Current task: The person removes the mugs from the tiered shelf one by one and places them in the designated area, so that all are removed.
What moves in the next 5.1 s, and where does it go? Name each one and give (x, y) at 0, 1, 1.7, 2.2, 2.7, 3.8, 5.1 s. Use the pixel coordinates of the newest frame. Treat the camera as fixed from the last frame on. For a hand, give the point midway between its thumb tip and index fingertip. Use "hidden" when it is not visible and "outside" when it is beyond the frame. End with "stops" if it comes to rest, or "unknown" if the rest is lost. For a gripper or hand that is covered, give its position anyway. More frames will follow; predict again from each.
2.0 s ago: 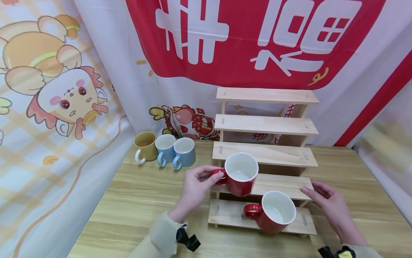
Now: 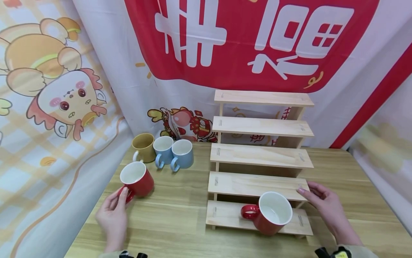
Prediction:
left hand: (123, 188) (124, 184) (147, 173) (183, 176) (222, 200) (248, 211) (252, 208)

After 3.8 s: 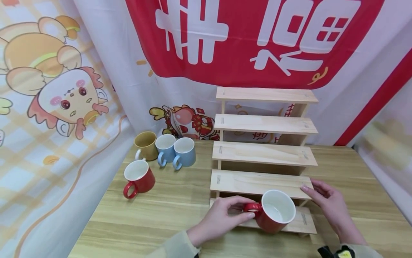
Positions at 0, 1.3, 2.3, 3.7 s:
red mug with white interior: (276, 211) (276, 211) (256, 210) (158, 175)
left hand: (251, 209) (255, 206) (232, 208) (144, 183)

